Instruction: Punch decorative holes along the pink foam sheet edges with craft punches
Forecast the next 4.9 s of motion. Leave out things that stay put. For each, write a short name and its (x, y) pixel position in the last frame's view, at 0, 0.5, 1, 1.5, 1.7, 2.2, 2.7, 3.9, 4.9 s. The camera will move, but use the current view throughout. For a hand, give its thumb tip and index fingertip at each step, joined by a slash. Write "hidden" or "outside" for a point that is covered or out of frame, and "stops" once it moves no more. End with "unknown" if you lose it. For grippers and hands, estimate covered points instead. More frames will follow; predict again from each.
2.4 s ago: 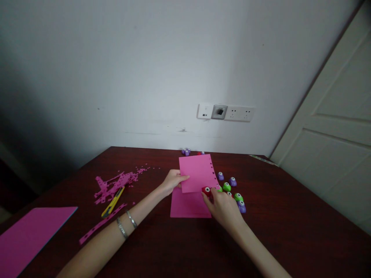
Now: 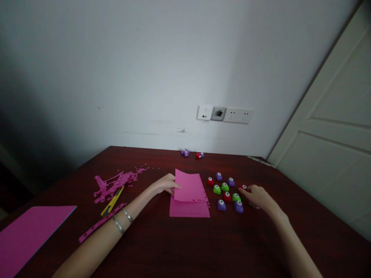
purple craft punch: (183, 152) (183, 152) (183, 152) (183, 152) (183, 152) (183, 149) (184, 149) (188, 171) (195, 189)
left hand: (181, 188)/(182, 188) (179, 198)/(177, 196) (177, 195)/(173, 197) (179, 164)/(177, 160) (179, 158)/(178, 154) (182, 151)/(181, 149) (185, 151)/(184, 150) (187, 176)/(187, 173) (194, 194)/(195, 191)
right hand: (239, 187)/(245, 199) (236, 190)/(242, 199) (236, 189)/(244, 200) (233, 185)/(240, 195) (224, 186)/(228, 196) (204, 206)/(207, 212) (204, 206)/(207, 212) (203, 197)/(205, 205) (197, 195)/(197, 190)

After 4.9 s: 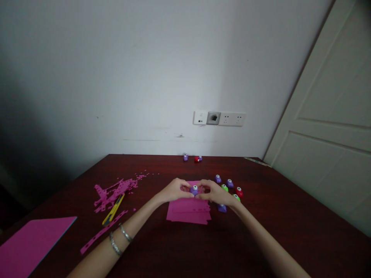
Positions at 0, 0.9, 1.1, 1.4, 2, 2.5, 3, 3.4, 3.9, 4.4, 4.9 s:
pink sheet with punched holes: (190, 202) (190, 202) (190, 202) (190, 202) (191, 195) stops
purple craft punch: (195, 190) (196, 185) (195, 183) (196, 184) (197, 218) (199, 220) (200, 209) stops
left hand: (194, 196)/(195, 193) (195, 186)/(198, 193) (193, 184)/(195, 190) (194, 184)/(193, 193) (185, 216)/(188, 197) (187, 216)/(190, 198) (187, 213)/(192, 203) (187, 211)/(189, 210) (185, 197)/(185, 192) (183, 191)/(179, 180) (182, 192)/(180, 181)
right hand: (197, 197)/(197, 192) (203, 187)/(201, 184) (200, 187)/(200, 187) (194, 187)/(198, 189) (199, 228)/(199, 224) (202, 229)/(201, 223) (201, 214)/(204, 216) (202, 210)/(206, 215) (202, 212)/(206, 218) stops

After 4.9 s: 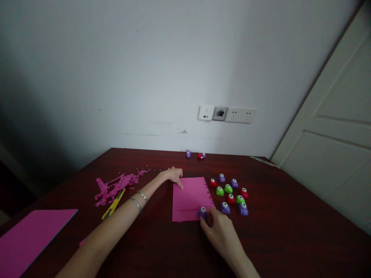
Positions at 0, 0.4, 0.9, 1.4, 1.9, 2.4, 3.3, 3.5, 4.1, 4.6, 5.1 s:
pink sheet with punched holes: (194, 193) (194, 191) (193, 182) (195, 183) (195, 185) (196, 183) (197, 184) (199, 185) (198, 189) (198, 193) (198, 195)
purple craft punch: (202, 212) (203, 213) (208, 206) (207, 205) (207, 205) (208, 204) (208, 203) (208, 204) (203, 207) (201, 209) (200, 212)
left hand: (183, 190)/(182, 178) (181, 187)/(180, 180) (183, 173)/(181, 173) (184, 176)/(182, 175) (184, 177)/(182, 177) (184, 174)/(183, 174) (185, 176)/(184, 175) (186, 176)/(184, 176) (186, 179)/(184, 179) (187, 184)/(185, 183) (186, 187)/(184, 186)
right hand: (204, 216)/(208, 222) (204, 217)/(208, 222) (208, 211)/(210, 216) (207, 209)/(210, 214) (206, 209)/(210, 214) (207, 208)/(210, 213) (207, 208)/(211, 212) (206, 208)/(211, 213) (203, 211)/(207, 215) (202, 213)/(205, 218) (202, 216)/(204, 220)

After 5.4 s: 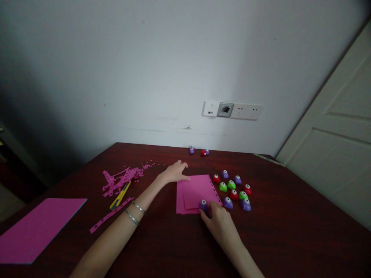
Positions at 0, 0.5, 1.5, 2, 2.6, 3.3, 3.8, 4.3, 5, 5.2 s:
purple craft punch: (203, 205) (203, 205) (204, 205) (204, 204) (204, 204) (203, 206) (203, 205) (203, 204) (237, 179) (256, 186)
left hand: (190, 181)/(188, 169) (196, 184)/(199, 185) (209, 201)/(199, 207) (210, 202)/(197, 205) (209, 202)/(198, 204) (207, 200)/(198, 202) (197, 201)/(199, 185) (194, 204)/(197, 181) (192, 200)/(195, 178) (192, 200)/(195, 178)
right hand: (204, 209)/(207, 212) (209, 202)/(210, 200) (203, 201)/(214, 208) unknown

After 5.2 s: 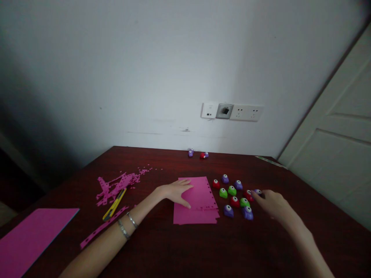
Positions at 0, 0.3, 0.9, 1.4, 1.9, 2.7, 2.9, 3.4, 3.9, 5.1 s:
purple craft punch: (258, 193) (256, 200) (256, 203) stops
purple craft punch: (191, 154) (191, 154) (191, 154) (191, 154) (192, 152) (190, 156) (191, 165) (192, 176) (193, 177) (200, 206)
left hand: (190, 210)/(194, 185) (189, 210)/(194, 186) (190, 208)/(195, 184) (188, 160)/(186, 156) (194, 155)/(191, 152) (192, 160)/(191, 156) (192, 170)/(191, 164) (194, 182)/(194, 177) (195, 184)/(193, 179) (181, 181)/(184, 171)
right hand: (250, 191)/(257, 202) (251, 197)/(259, 208) (252, 191)/(261, 204) (211, 211)/(215, 221) (208, 218)/(211, 225) (212, 209)/(216, 218) (212, 209)/(216, 218) (210, 199)/(214, 210) (194, 180)/(197, 185) (201, 208)/(203, 213)

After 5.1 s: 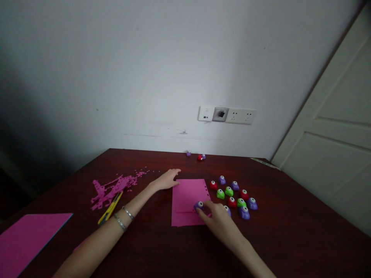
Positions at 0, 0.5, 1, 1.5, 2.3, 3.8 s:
pink sheet with punched holes: (192, 195) (192, 195) (192, 195) (193, 195) (192, 186) (194, 186)
left hand: (179, 183)/(182, 172) (181, 179)/(185, 172) (181, 179)/(184, 173) (181, 180)/(181, 178) (180, 174)/(178, 175) (181, 176)/(179, 175)

